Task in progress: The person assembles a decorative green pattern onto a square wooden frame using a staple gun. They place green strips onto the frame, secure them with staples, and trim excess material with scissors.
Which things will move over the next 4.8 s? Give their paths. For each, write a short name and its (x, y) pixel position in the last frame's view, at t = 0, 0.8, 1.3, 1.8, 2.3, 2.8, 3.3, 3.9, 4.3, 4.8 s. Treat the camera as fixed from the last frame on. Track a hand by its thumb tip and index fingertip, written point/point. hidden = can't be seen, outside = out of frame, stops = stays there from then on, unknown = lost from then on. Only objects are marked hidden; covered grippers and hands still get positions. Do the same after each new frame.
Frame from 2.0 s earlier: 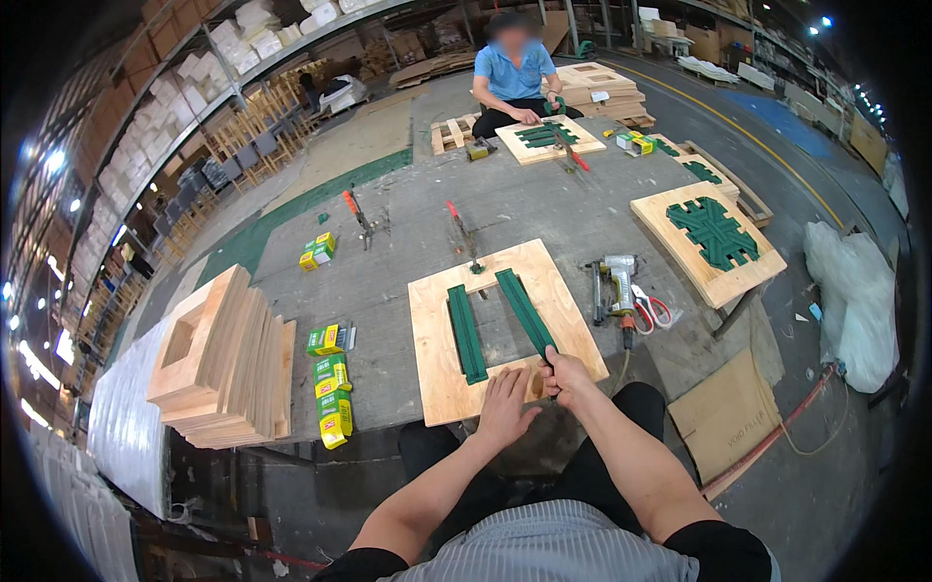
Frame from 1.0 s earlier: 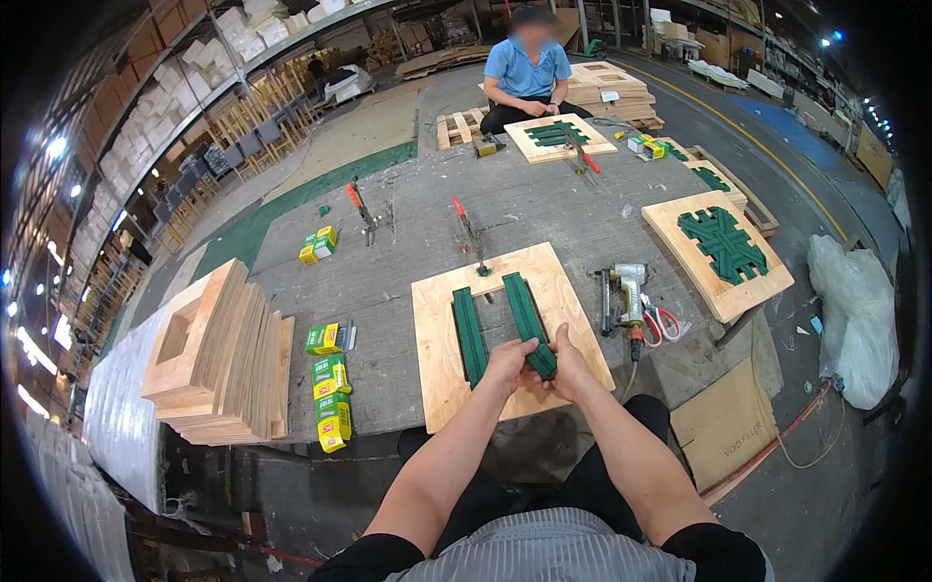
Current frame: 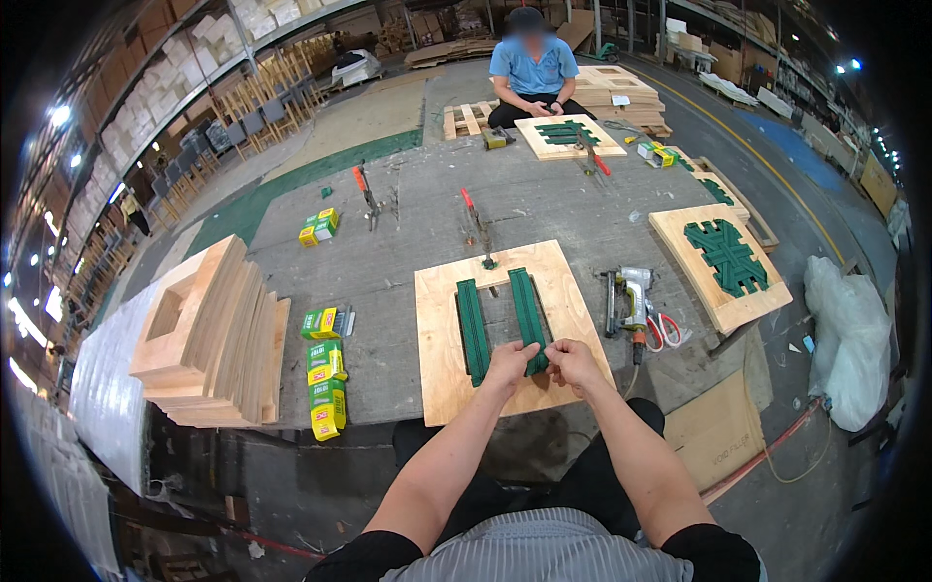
long green webbing strip: (529, 317) (522, 316) (519, 313) (520, 312) (514, 314) (502, 306) (498, 304) (500, 304) (505, 313) (532, 322)
left hand: (539, 342)/(541, 345) (519, 342)/(530, 347) (511, 343)/(522, 344) (513, 338)/(527, 340) (509, 339)/(524, 339) (485, 340)/(495, 332) (482, 338)/(494, 328) (483, 341)/(496, 328) (492, 345)/(495, 345) (538, 361)/(541, 370)
right hand: (546, 347)/(546, 354) (523, 353)/(521, 335) (517, 351)/(522, 341) (529, 347)/(532, 347) (567, 370)/(567, 370) (702, 493)/(699, 495) outside outside outside (549, 341)/(541, 358)

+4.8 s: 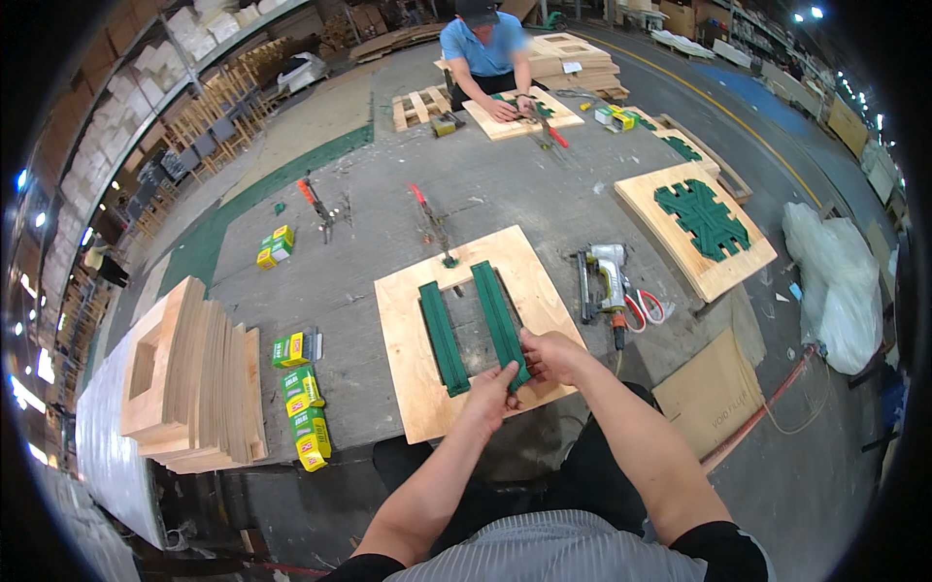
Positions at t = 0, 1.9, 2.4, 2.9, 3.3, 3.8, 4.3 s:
long green webbing strip: (501, 322) (509, 341) stops
left hand: (513, 361)/(518, 370) (521, 417)/(538, 382) (523, 412)/(538, 379) (524, 414)/(541, 382) (527, 418)/(540, 389) (545, 407)/(549, 402) (547, 408)/(542, 404)
right hand: (522, 338)/(517, 356) (541, 417)/(535, 435) (543, 414)/(537, 432) (543, 418)/(539, 436) (539, 413)/(537, 433) (540, 412)/(539, 432) (568, 415)/(571, 415)

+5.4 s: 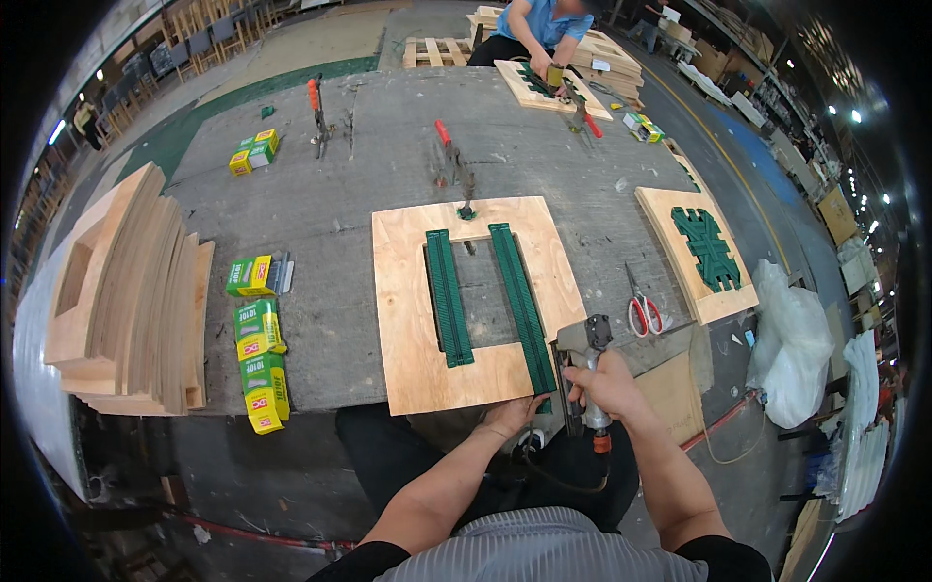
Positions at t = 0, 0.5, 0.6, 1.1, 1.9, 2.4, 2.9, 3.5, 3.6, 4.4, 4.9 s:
long green webbing strip: (523, 306) (524, 306) (523, 305) (524, 304) (522, 311) (516, 284) stops
pneumatic staple gun: (582, 368) (580, 374) (579, 375) (570, 377) (599, 376) (578, 375) (566, 374) (569, 376) (593, 366) (599, 274) (599, 274)
left hand: (549, 394)/(543, 378) (550, 395)/(544, 378) (550, 396)/(544, 379) (547, 396)/(541, 383) (547, 391)/(552, 400) (522, 302)/(534, 317) (523, 304)/(531, 316) (520, 305)/(524, 319) (524, 316)/(520, 331) (531, 348)/(514, 362) (534, 338)/(519, 350)
right hand: (567, 373)/(570, 367) (559, 380)/(563, 371) (559, 380)/(564, 371) (550, 383)/(553, 377) (580, 370)/(581, 372) (556, 374)/(562, 366) (548, 380)/(555, 361) (553, 374)/(554, 365) (583, 354)/(584, 355) (619, 284)/(624, 273) (637, 324)/(643, 292)

